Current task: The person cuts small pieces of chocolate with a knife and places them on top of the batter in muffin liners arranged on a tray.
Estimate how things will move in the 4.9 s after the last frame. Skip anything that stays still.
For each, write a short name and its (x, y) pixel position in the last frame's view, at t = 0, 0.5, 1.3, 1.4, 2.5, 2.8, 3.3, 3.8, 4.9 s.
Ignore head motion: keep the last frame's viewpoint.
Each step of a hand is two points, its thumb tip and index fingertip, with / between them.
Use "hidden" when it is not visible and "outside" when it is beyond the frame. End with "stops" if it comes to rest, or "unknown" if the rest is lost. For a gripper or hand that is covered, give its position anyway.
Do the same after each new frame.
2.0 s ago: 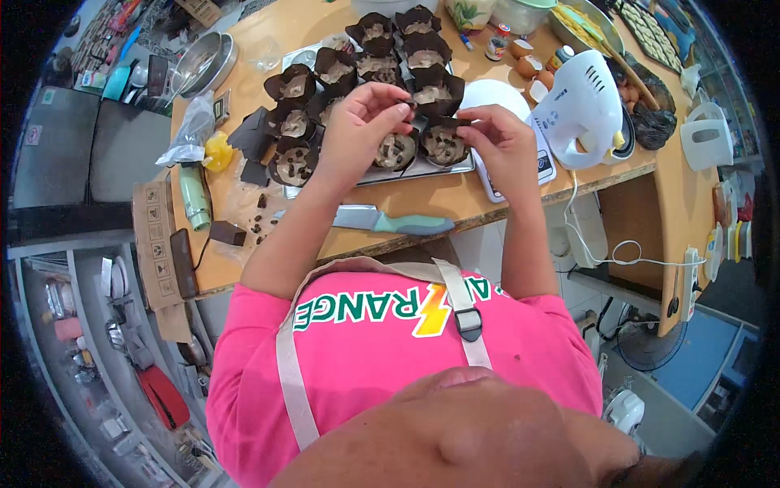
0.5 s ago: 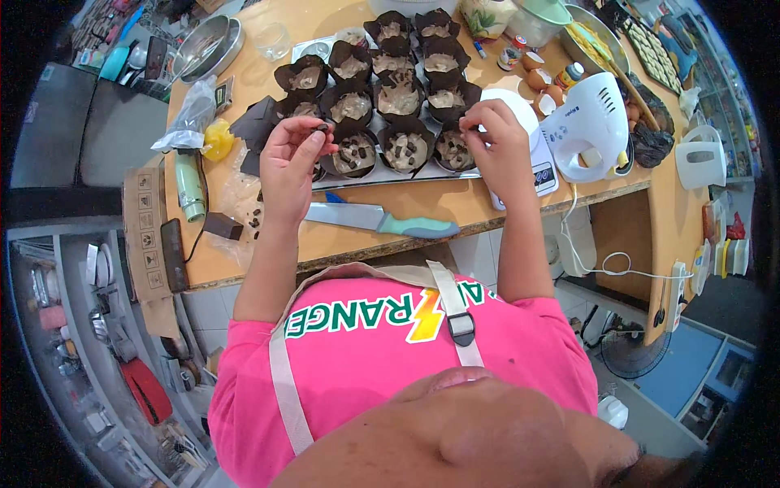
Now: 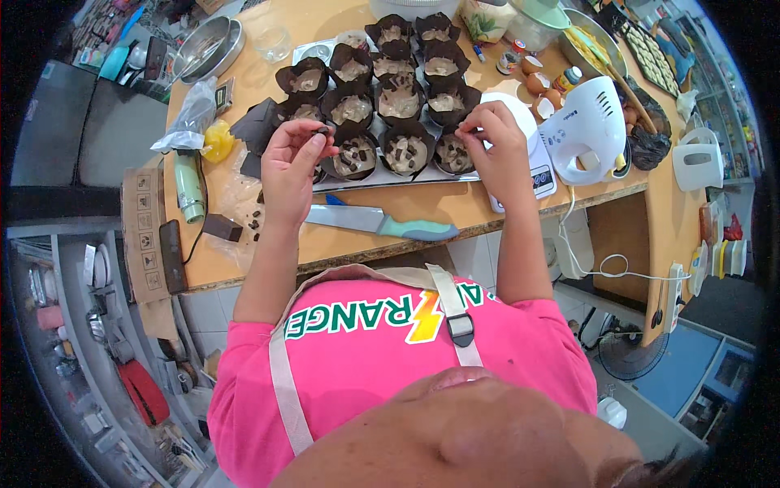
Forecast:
small dark chocolate pieces: (324, 132) (324, 131) (327, 133) (327, 132) (327, 135) (325, 134) (323, 137) (318, 140) (313, 151)
left hand: (316, 135)/(316, 121) (316, 136)/(316, 122) (319, 136)/(319, 122) (319, 136)/(319, 122) (319, 139)/(318, 125) (317, 137)/(319, 125) (315, 142)/(314, 127) (309, 145)/(309, 131) (303, 155)/(303, 140)
right hand: (466, 132)/(469, 124) (472, 128)/(470, 120) (479, 125)/(475, 116) (480, 124)/(477, 115) (470, 145)/(471, 130) (469, 141)/(468, 130) (465, 139)/(468, 128) (473, 131)/(471, 118) (475, 139)/(472, 126)

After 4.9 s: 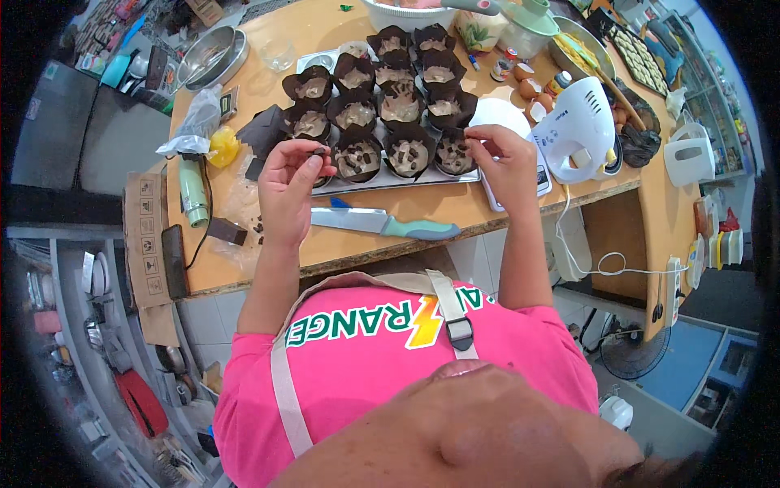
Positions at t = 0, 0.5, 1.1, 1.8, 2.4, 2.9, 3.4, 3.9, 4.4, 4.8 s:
small dark chocolate pieces: (321, 152) (319, 155) (323, 159) (446, 146) (463, 149) hidden hidden hidden hidden hidden
left hand: (311, 157)/(311, 143) (311, 160)/(311, 145) (315, 161)/(315, 147) (440, 150)/(441, 137) (452, 151)/(457, 143) (438, 146)/(448, 145) (450, 136)/(455, 128) (444, 90)/(450, 80) (320, 93)/(317, 53) (230, 225)/(209, 216)
right hand: (472, 141)/(469, 129) (466, 144)/(463, 131) (463, 152)/(459, 146) (454, 152)/(452, 135) (480, 152)/(476, 143) (483, 146)/(483, 140) (484, 148)/(486, 141) (492, 151)/(495, 144) (475, 146)/(476, 131) (378, 149)/(371, 135)

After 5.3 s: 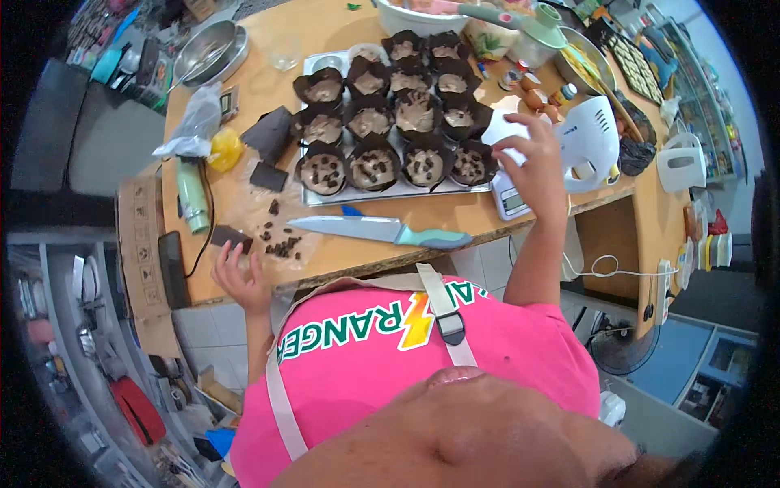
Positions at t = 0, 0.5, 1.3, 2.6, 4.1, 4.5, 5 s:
left hand: (254, 251)/(240, 240) (249, 254)/(239, 246) (249, 253)/(241, 245) (264, 249)/(253, 240) (282, 248)/(268, 237) (279, 252)/(264, 237) (290, 236)/(287, 226)
right hand: (500, 152)/(502, 144) (480, 165)/(478, 157) (470, 148)/(473, 139) (389, 137)/(366, 120) (315, 231)/(313, 227) (309, 238)/(304, 230) (298, 235)/(296, 223)

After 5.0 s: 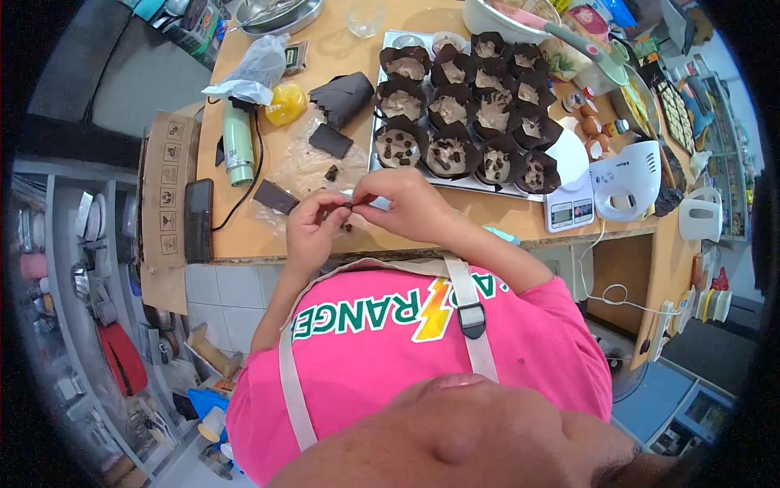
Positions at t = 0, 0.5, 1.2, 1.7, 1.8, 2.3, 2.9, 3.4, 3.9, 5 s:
small dark chocolate chunk: (347, 205) (348, 189) (390, 188) (375, 193) (367, 191) (358, 192) (401, 152) hidden hidden hidden
left hand: (346, 206)/(343, 196) (345, 191)/(343, 177) (381, 189)/(381, 174) (371, 197)/(370, 186) (363, 196)/(361, 184) (351, 195)/(349, 184) (393, 150)/(392, 146) (313, 142)/(308, 120) (322, 210)/(319, 196) (335, 231)/(336, 208)
right hand: (360, 207)/(360, 195) (467, 157)/(466, 148) (410, 190)/(406, 172) (412, 177)/(405, 171) (425, 152)/(412, 138) (418, 136)/(404, 124) (463, 156)/(461, 141) (454, 167)/(451, 152) (351, 207)/(346, 202) (562, 175)/(566, 161)

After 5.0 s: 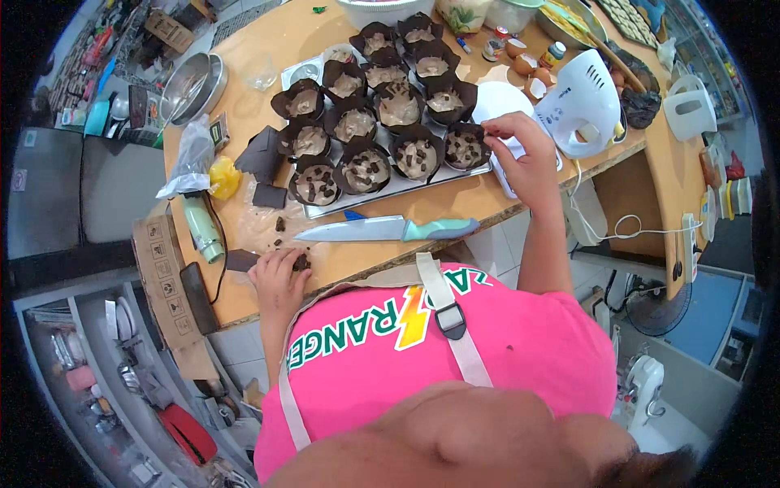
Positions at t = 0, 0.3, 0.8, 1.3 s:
right hand: (490, 138)/(486, 121) (487, 130)/(487, 108) (472, 79)/(455, 66) (448, 86)/(436, 70)

